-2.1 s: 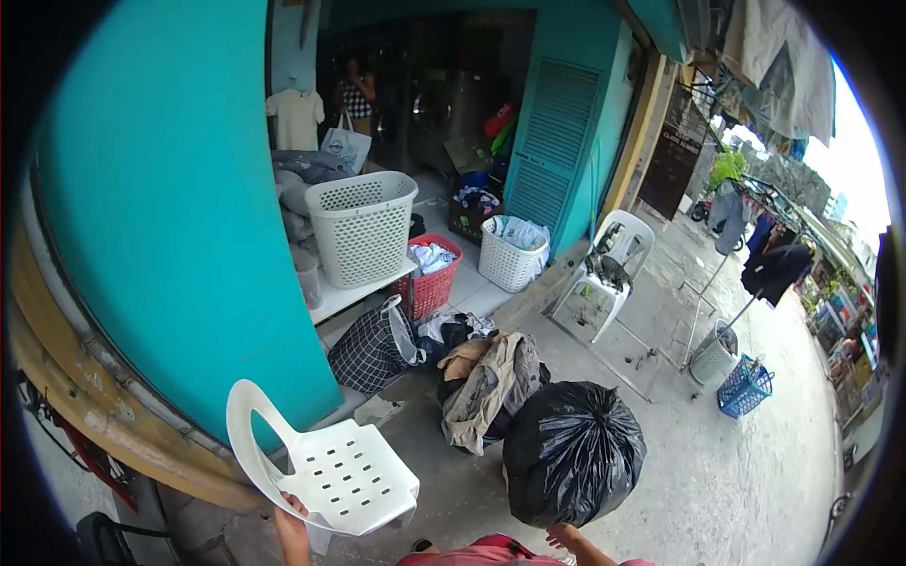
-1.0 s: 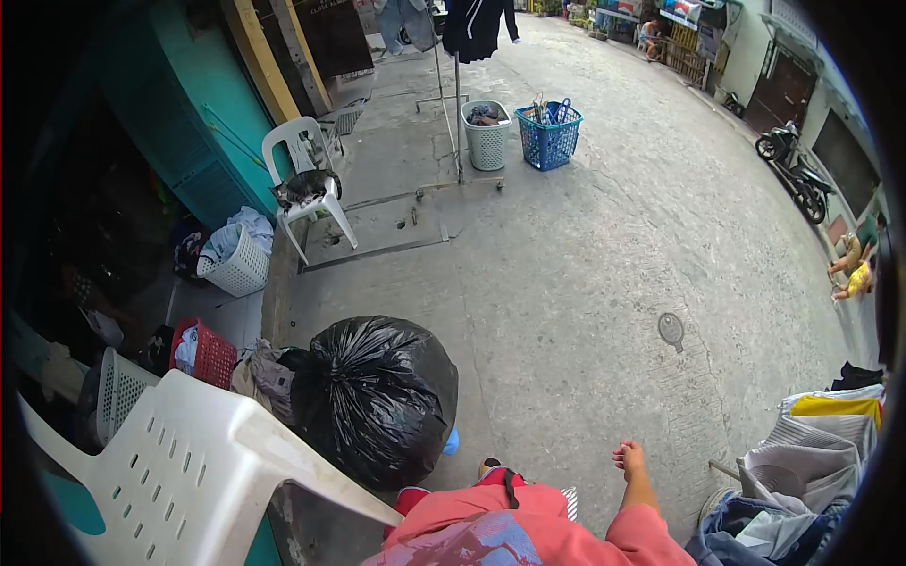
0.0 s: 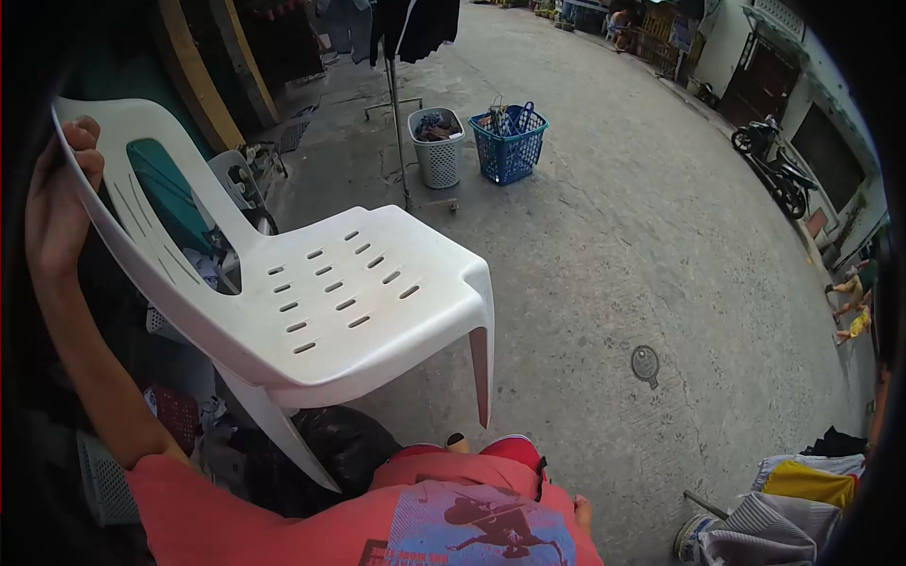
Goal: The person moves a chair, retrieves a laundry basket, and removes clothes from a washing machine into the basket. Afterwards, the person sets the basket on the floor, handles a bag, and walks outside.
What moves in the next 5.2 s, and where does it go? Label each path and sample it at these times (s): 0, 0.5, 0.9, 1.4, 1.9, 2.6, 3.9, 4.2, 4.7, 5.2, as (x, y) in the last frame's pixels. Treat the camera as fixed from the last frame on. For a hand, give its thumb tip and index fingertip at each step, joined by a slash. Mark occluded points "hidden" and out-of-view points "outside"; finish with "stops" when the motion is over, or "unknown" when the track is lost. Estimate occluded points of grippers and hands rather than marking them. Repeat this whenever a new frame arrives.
white plastic chair: (290, 297) (320, 186) (311, 153) (305, 77) (300, 65) (264, 112) (252, 165) (252, 165) (252, 165) hidden
left hand: (59, 138)/(73, 124) (227, 137)/(249, 138) (234, 94)/(254, 102) (265, 72)/(281, 72) (304, 78)/(309, 82) (253, 144)/(252, 145) (238, 313)/(247, 314) (211, 344)/(217, 346) (176, 375)/(180, 376) (131, 398)/(134, 397)
right hand: (578, 498)/(576, 495) (583, 378)/(581, 379) (550, 236)/(548, 236) (478, 230)/(477, 233) (371, 108)/(370, 113) (285, 87)/(280, 97) (268, 211)/(272, 214) (212, 253)/(213, 256) (152, 279)/(154, 282) (53, 281)/(47, 296)

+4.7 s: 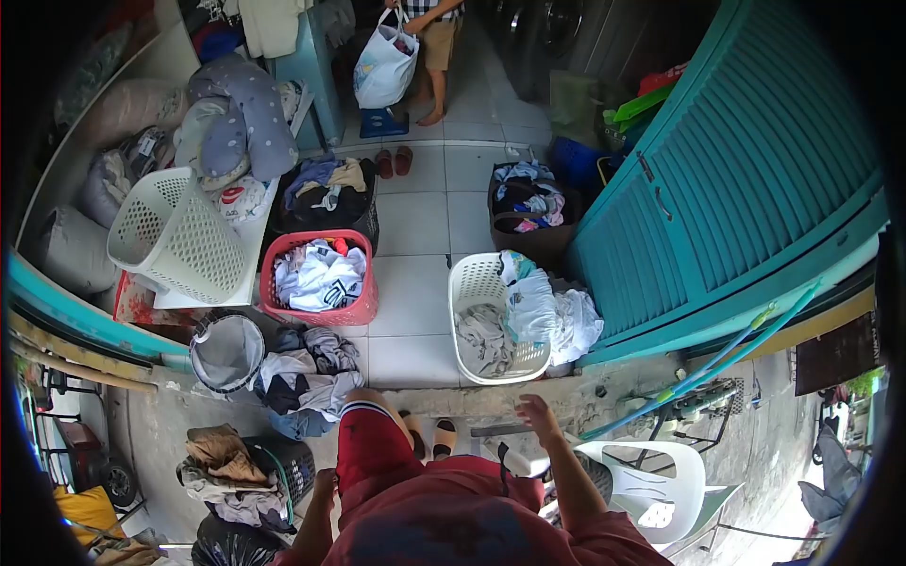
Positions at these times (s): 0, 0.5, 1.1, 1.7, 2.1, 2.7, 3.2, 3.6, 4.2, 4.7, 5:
blue laundry basket with round holes: (571, 158) (571, 158) (571, 158) (571, 158) (571, 158) (571, 158) (565, 143) (554, 118) (496, 64) (488, 44) (488, 46)
blue laundry basket with slots: hidden hidden hidden hidden hidden hidden hidden hidden (487, 19) (469, 8) (468, 10)
olive green tote bag: (578, 106) (578, 106) (578, 106) (578, 106) (578, 106) (623, 108) (625, 111) (623, 119) (593, 135) (560, 141) (560, 141)
left hand: (334, 473)/(336, 472) (315, 290)/(319, 295) (355, 179)/(356, 184) (415, 93)/(414, 95) (509, 80)/(507, 82) (568, 130)/(558, 136) (552, 121)/(545, 125) (534, 92)/(527, 95) (487, 46)/(478, 48) (481, 27)/(477, 31) (480, 28)/(474, 32)
right hand: (524, 405)/(521, 398) (453, 33)/(371, 21) (474, 114)/(470, 121) (521, 132)/(524, 142) (575, 109)/(597, 115) (652, 118)/(655, 121) (659, 113)/(663, 119) (654, 115)/(657, 119) (583, 119)/(602, 128) (480, 28)/(481, 34) (476, 35)/(480, 38)

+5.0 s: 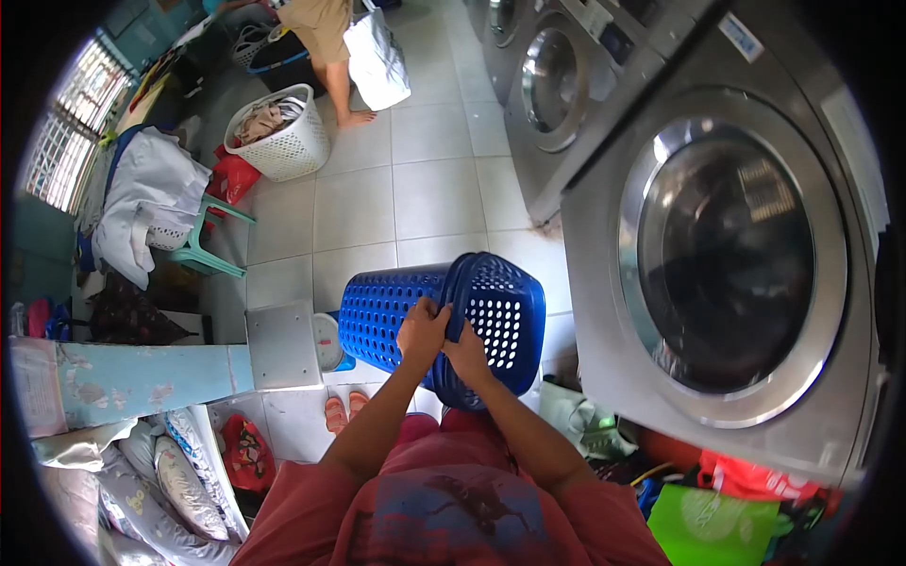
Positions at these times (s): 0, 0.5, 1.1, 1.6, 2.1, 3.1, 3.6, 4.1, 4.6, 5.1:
blue laundry basket with round holes: (474, 328) (481, 298) (398, 206) (373, 135) (368, 129) (420, 41) (443, 30) (455, 47) (457, 37) (457, 37)
blue laundry basket with slots: (389, 320) (379, 300) (319, 214) (290, 199) (279, 219) (265, 208) stops
left hand: (448, 311)/(431, 316) (405, 290)/(398, 283) (336, 193)/(320, 193) (246, 177)/(241, 169) (227, 230)/(226, 231) (368, 27)/(373, 41) (407, 27)/(409, 28) (433, 45)/(432, 47) (474, 1)/(476, 5) outside
right hand: (438, 348)/(450, 327) (426, 306)/(449, 292) (390, 194)/(403, 184) (392, 79)/(403, 76) (359, 79)/(374, 74) (401, 38)/(400, 34) outside outside outside outside

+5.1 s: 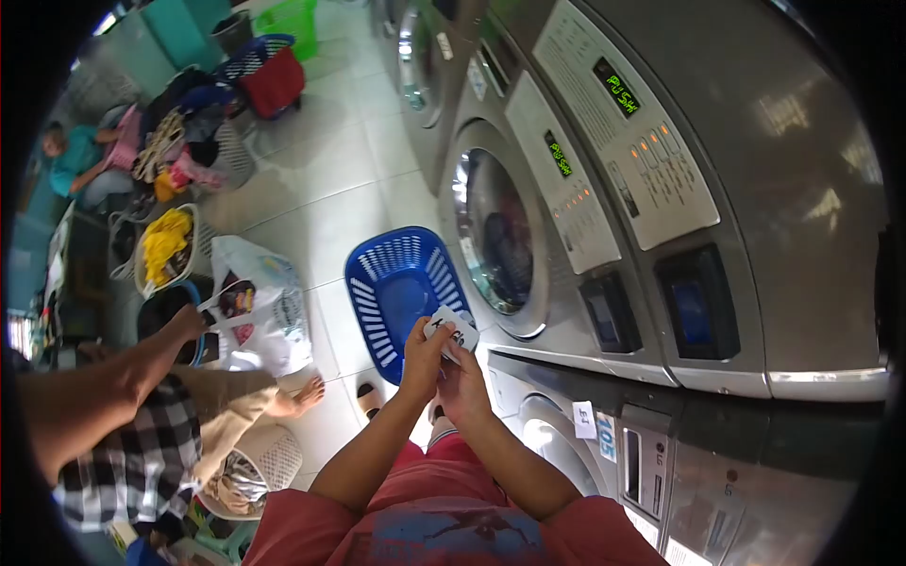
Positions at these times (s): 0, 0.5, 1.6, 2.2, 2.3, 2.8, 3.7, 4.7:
blue laundry basket with round holes: (403, 294) (403, 294) (403, 294) (402, 296) (404, 297) (408, 303) (345, 408) (373, 355)
white paper tag: (453, 331) (410, 335) (347, 327) (355, 323) (357, 327) hidden hidden hidden
round washing machine door: (495, 231) (495, 231) (495, 231) (495, 231) (495, 231) (495, 231) (480, 239) (345, 169)
left hand: (452, 326)/(448, 324) (413, 329)/(404, 326) (347, 326)/(342, 323) (357, 324)/(351, 324) (351, 326)/(349, 331) (379, 356)/(377, 344) (335, 480)/(329, 460) (371, 431)/(362, 414)
right hand: (458, 343)/(454, 334) (432, 324)/(439, 319) (362, 320)/(363, 321) (364, 321)/(369, 319) (364, 322)/(372, 322) (471, 317)/(475, 308) (460, 323)/(464, 321) (354, 111)/(333, 100)

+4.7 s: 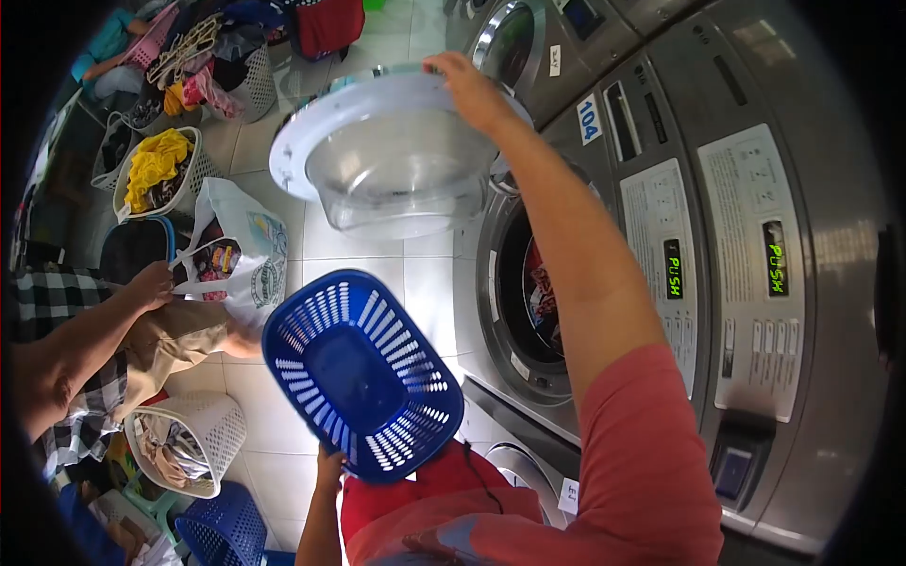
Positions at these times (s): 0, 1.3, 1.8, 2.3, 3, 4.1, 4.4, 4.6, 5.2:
blue laundry basket with round holes: (361, 375) (436, 260) (431, 263) (431, 266) (432, 252) (432, 252) (438, 238) (437, 256) (434, 254)
round washing machine door: (394, 153) (470, 139) stops
pink striped garment: (539, 290) (539, 290) (543, 279) (415, 271) (415, 271) (415, 271) hidden hidden hidden
mauve plaid garment: hidden (595, 316) (595, 316) (595, 316) (446, 270) (426, 254) (426, 254) hidden hidden
gray and maroon clothes: hidden hidden hidden (584, 271) (584, 271) (514, 225) (467, 214) (474, 187) (474, 187)
black, white and yellow garment: hidden hidden hidden hidden hidden hidden (540, 249) (547, 270) (491, 269)
left hand: (343, 459)/(333, 435) (385, 311)/(387, 295) (386, 304)/(383, 292) (383, 303)/(378, 294) (380, 289)/(364, 272) (384, 290)/(374, 277) stops
right hand: (442, 89)/(423, 64) (554, 288)/(581, 272) (546, 286)/(549, 289) (515, 284)/(538, 272) (421, 286)/(435, 277) (495, 305)/(504, 295) (490, 277)/(498, 274) (540, 285)/(565, 280) (463, 273)/(478, 269)

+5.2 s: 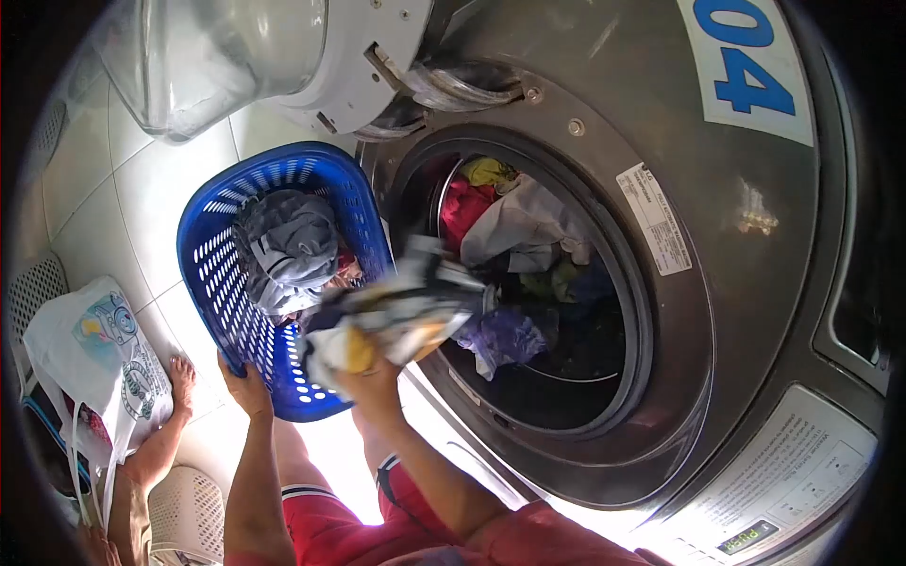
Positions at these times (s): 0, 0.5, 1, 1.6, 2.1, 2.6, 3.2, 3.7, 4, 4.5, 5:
black, white and yellow garment: (389, 323) (283, 270) (283, 270) (283, 270) hidden hidden hidden hidden hidden hidden hidden
blue and purple clothes: (500, 337) (482, 311) (400, 329) (281, 272) (281, 272) (281, 272) hidden hidden hidden hidden hidden
light gray garment: (524, 226) (524, 226) (524, 226) (535, 217) (536, 239) (363, 288) (257, 241) stops
bright red garment: (463, 208) (463, 208) (463, 208) (463, 208) (468, 219) (243, 330) (237, 309) (237, 309) hidden hidden hidden
orange floral and pink clothes: hidden hidden hidden hidden hidden (438, 330) (399, 289) (325, 270) (313, 252) stops
green towel: hidden hidden hidden hidden hidden (518, 270) (518, 270) (406, 279) (376, 287) (372, 295) (283, 297)
right hand: (343, 354)/(366, 320) (466, 300)/(487, 283) (337, 407)/(352, 377) (519, 228)/(510, 244) (503, 269)/(496, 263) (301, 383)/(324, 355) (467, 229)/(458, 233) (294, 358)/(304, 322) (402, 231)/(402, 225) (469, 271)/(507, 261) (296, 263)/(313, 247)

